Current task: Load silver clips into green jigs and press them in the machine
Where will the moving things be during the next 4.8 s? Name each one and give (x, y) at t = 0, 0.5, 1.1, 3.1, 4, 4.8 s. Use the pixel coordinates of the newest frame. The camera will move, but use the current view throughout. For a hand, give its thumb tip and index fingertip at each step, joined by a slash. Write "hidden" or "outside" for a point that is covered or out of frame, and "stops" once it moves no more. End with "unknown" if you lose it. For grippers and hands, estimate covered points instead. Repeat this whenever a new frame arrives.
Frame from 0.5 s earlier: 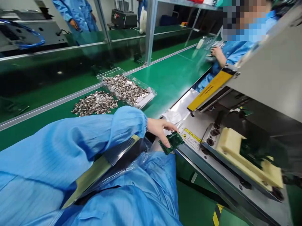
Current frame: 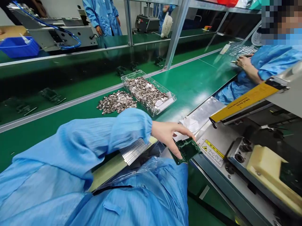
green plastic jig: (186, 150) (84, 70) (99, 75) stops
ribbed sheet of silver clips: (134, 149) (134, 143) (132, 143) (133, 136) (132, 145) (125, 144)
left hand: (181, 158)/(197, 144) (94, 69)/(98, 73) (127, 100)/(127, 89) (125, 112)/(130, 127) (127, 150)/(130, 145) (19, 148)/(18, 143)

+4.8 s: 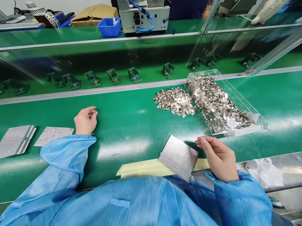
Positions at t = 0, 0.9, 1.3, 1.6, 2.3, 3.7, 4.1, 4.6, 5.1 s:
green plastic jig: (134, 75) (136, 73) (140, 75) (152, 74) (154, 66) (170, 146) (165, 150) (77, 122) (74, 122)
left hand: (96, 112)/(95, 108) (140, 85)/(130, 74) (139, 82)/(134, 73) (139, 83)/(136, 72) (158, 74)/(155, 63) (170, 149)/(169, 135) (166, 153)/(166, 139) (76, 125)/(72, 119) (70, 125)/(65, 118)
right hand: (200, 140)/(198, 140) (186, 118)/(189, 119) (195, 119)/(195, 121) (198, 127)/(198, 128) (204, 130)/(201, 134) (175, 149)/(177, 150) (169, 153)/(173, 155) (105, 118)/(103, 116) (103, 113)/(104, 114)

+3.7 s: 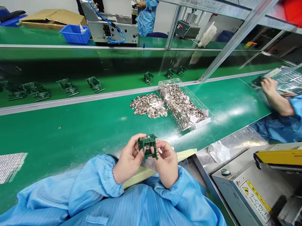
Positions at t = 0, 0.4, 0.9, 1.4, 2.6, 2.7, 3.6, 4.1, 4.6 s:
green plastic jig: (148, 146) (144, 152) (35, 141) (30, 142) (163, 150) (163, 150) (162, 150) outside outside
left hand: (148, 149)/(146, 137) (144, 153)/(143, 141) (34, 145)/(26, 139) (23, 147)/(14, 140) (161, 152)/(161, 139) (160, 151)/(160, 138) (161, 153)/(159, 141) outside outside
right hand: (151, 148)/(154, 149) (146, 153)/(151, 154) (77, 131)/(74, 129) (73, 126)/(75, 127) (170, 154)/(167, 153) (168, 153)/(165, 152) (165, 151)/(168, 149) outside unknown

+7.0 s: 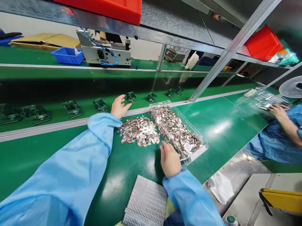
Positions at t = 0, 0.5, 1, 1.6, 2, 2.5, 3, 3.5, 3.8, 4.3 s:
green plastic jig: (101, 105) (102, 105) (143, 169) (165, 215) (164, 218) (163, 217) (162, 222) (163, 225) (159, 201) (162, 204)
left hand: (130, 106)/(124, 97) (110, 111)/(96, 99) (151, 179)/(141, 154) (165, 225)/(162, 192) (158, 214)/(162, 197) (156, 214)/(161, 196) (156, 218)/(161, 202) (159, 222)/(161, 201) (158, 202)/(157, 182) (159, 204)/(159, 186)
right hand: (162, 146)/(160, 143) (162, 149)/(161, 152) (174, 192)/(171, 193) (164, 211)/(164, 216) (165, 214)/(167, 216) (165, 215)/(163, 213) (164, 217)/(167, 219) outside outside outside

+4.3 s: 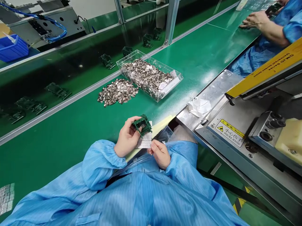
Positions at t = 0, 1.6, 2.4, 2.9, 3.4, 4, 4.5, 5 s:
green plastic jig: (142, 126) (141, 124) (111, 123) (73, 142) stops
ribbed sheet of silver clips: (144, 137) (147, 139) (139, 134) (136, 135) (134, 136) (129, 129) (112, 135) (113, 130)
left hand: (142, 127)/(141, 119) (141, 128)/(139, 118) (117, 128)/(109, 120) (81, 149)/(59, 140) (141, 163)/(140, 153) (123, 149)/(126, 146) (99, 139)/(102, 137) (94, 128)/(101, 129)
right hand: (152, 143)/(149, 151) (153, 143)/(153, 153) (155, 141)/(150, 149) (149, 147)/(143, 154) (147, 148)/(140, 155) (131, 152)/(124, 148) (98, 138)/(98, 139) (95, 131)/(93, 133)

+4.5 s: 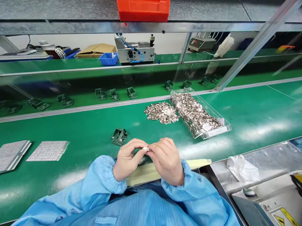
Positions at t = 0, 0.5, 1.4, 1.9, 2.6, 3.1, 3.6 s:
ribbed sheet of silver clips: (147, 149) (146, 142) (147, 142) (150, 145) (154, 138) (150, 139) (150, 155)
left hand: (146, 150)/(149, 149) (146, 139)/(148, 142) (144, 143)/(147, 140) (142, 149)/(144, 144) (148, 137)/(144, 139) (147, 138)/(143, 140) (141, 142)/(140, 143)
right hand: (148, 150)/(146, 149) (147, 142)/(145, 142) (146, 142)/(145, 141) (143, 146)/(143, 148) (151, 138)/(148, 140) (150, 139)/(147, 139) (146, 141)/(143, 144)

